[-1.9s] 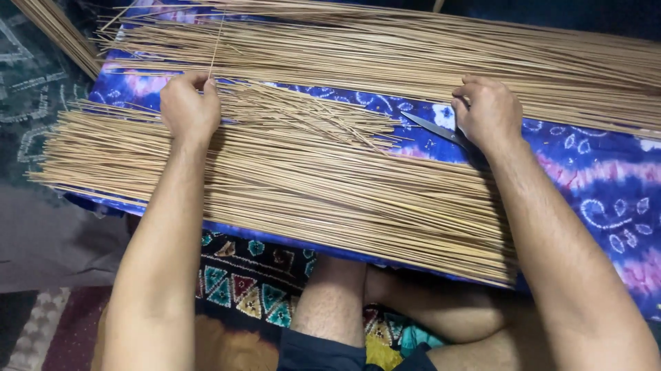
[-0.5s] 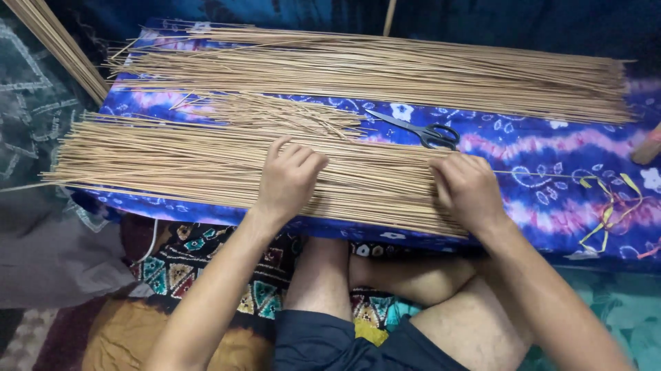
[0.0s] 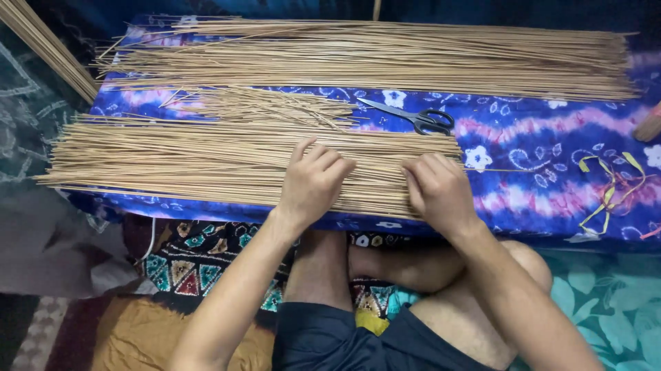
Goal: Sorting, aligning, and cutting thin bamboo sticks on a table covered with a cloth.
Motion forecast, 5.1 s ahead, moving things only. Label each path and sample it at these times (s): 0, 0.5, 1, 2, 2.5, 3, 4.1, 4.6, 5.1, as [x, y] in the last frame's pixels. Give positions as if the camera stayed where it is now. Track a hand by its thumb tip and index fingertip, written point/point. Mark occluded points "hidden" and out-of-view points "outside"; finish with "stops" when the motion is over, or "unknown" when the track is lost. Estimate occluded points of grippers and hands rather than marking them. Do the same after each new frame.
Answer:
pair of long bamboo sticks: [279, 168] [246, 170] [252, 168] [248, 174] [249, 176] [258, 170] [267, 151] [262, 178] [269, 182]
right hand: [407, 171]/[404, 167] [418, 171]/[417, 168] [443, 165]/[452, 148] [453, 172]/[451, 168] [453, 173]/[450, 169] [459, 172]/[461, 171] [479, 167]/[479, 167] [488, 166]/[497, 156] [490, 166]/[493, 159]

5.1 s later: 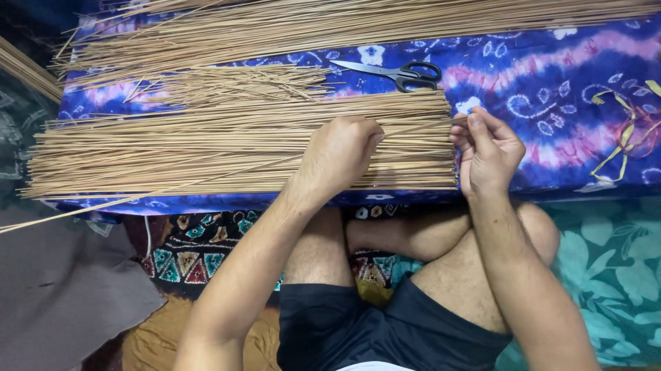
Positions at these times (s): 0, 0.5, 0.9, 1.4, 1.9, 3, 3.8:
pair of long bamboo sticks: [238, 170] [240, 171] [235, 176] [261, 172] [329, 162] [412, 168] [437, 179]
left hand: [371, 139]/[374, 141] [373, 146]/[374, 147] [370, 161]/[365, 161] [360, 166]/[358, 171] [345, 163]/[342, 167] [326, 166]/[322, 163] [334, 167]/[332, 167]
right hand: [475, 119]/[479, 111] [449, 125]/[465, 100] [412, 163]/[409, 163] [390, 180]/[390, 179] [400, 176]/[402, 177] [425, 180]/[423, 178] [416, 183]/[412, 180]

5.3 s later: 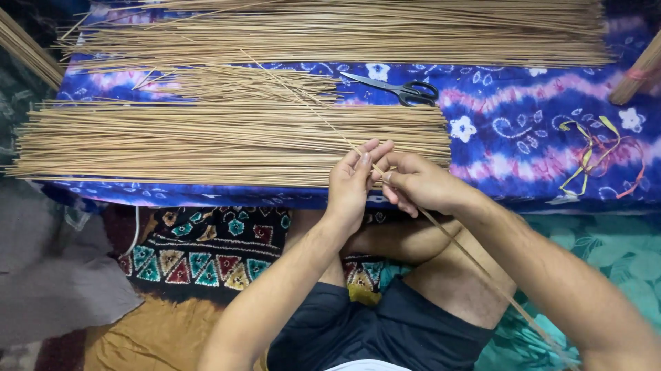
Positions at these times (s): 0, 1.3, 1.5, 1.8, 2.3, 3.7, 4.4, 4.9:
black-handled scissors: [399, 91] [399, 89] [408, 82] [426, 43] [374, 120] [390, 112] [424, 88] [424, 88]
pair of long bamboo sticks: [429, 216] [393, 190] [393, 192] [394, 194] [400, 200] [426, 231] [430, 231] [422, 183]
left hand: [364, 156]/[373, 141] [344, 135]/[353, 124] [348, 136]/[357, 125] [353, 141]/[360, 129] [354, 145]/[363, 132] [351, 136]/[364, 131] [350, 133]/[361, 126] [290, 108]/[298, 96]
right hand: [389, 176]/[376, 179] [423, 104]/[425, 93] [433, 96]/[434, 86] [435, 71]/[447, 48] [403, 140]/[423, 126] [403, 127]/[422, 119] [433, 108]/[430, 101] [402, 170]/[392, 180]

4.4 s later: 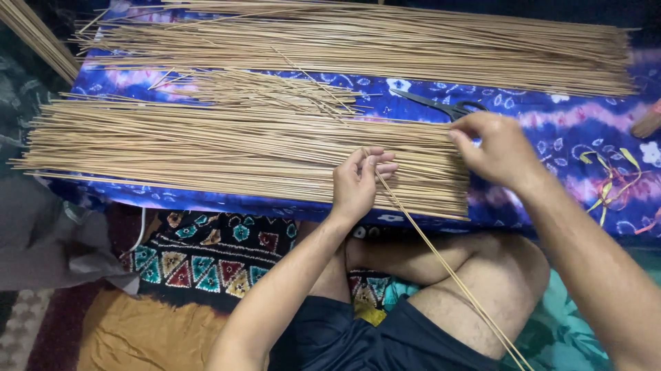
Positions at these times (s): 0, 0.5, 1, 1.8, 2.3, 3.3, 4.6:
pair of long bamboo sticks: [446, 266] [442, 217] [478, 205] [422, 189] [388, 191] [276, 172] [259, 165]
left hand: [370, 157]/[381, 151] [312, 130]/[321, 118] [331, 143]/[264, 123] [362, 177]/[359, 177] [378, 191]/[376, 188] [372, 181]/[370, 180] [334, 163]/[335, 163]
right hand: [457, 139]/[454, 132] [421, 201]/[410, 209] [425, 187]/[424, 191] [427, 192]/[423, 191] [409, 195]/[410, 195] [446, 192]/[443, 191] [466, 174]/[464, 170]

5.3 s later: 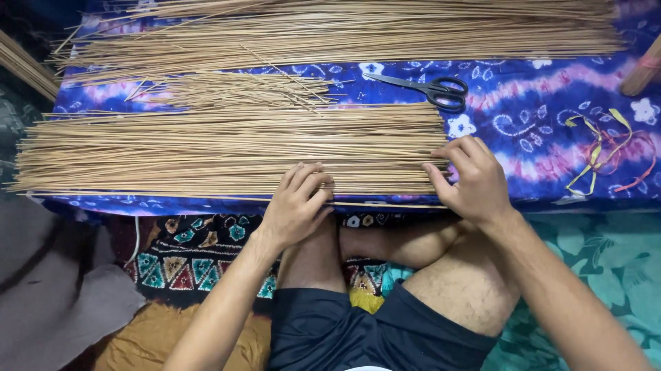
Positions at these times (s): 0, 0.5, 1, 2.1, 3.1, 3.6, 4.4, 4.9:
pair of long bamboo sticks: hidden hidden hidden hidden [346, 57] [266, 93] [300, 167] [267, 160]
left hand: [334, 202]/[327, 194] [324, 186]/[322, 190] [311, 151]/[317, 153] [274, 82]/[282, 68] [297, 87]/[291, 76] [340, 102]/[343, 85] [343, 168]/[341, 168] [306, 155]/[303, 156]
right hand: [426, 163]/[433, 155] [410, 196]/[411, 190] [443, 152]/[438, 145] [407, 79]/[408, 75] [395, 45]/[394, 46] [392, 80]/[387, 79] [411, 167]/[409, 165] [455, 154]/[454, 149]

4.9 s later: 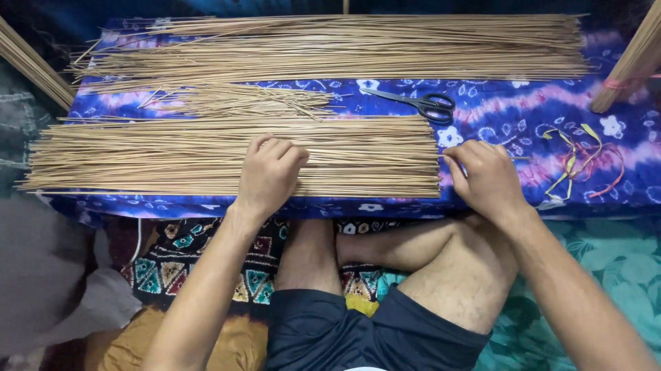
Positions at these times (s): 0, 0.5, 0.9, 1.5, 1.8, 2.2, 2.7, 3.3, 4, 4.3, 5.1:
pair of long bamboo sticks: [274, 160] [243, 159] [234, 159] [234, 161] [232, 161] [231, 162] [238, 172] [238, 176] [246, 181] [245, 184] [291, 183]
left hand: [309, 156]/[307, 157] [334, 159]/[333, 161] [317, 151]/[317, 154] [315, 160]/[314, 157] [313, 155]/[310, 157] [314, 152]/[313, 156] [327, 156]/[330, 158] [332, 159]/[333, 162] [344, 169]/[344, 172] [349, 181]/[348, 183] [343, 183]/[340, 184]
right hand: [445, 161]/[444, 156] [417, 166]/[418, 163] [433, 156]/[432, 152] [430, 159]/[430, 156] [430, 159]/[429, 154] [431, 161]/[428, 157] [458, 143]/[463, 133] [459, 144]/[470, 130] [398, 176]/[402, 149] [390, 187]/[385, 184] [397, 190]/[397, 189]

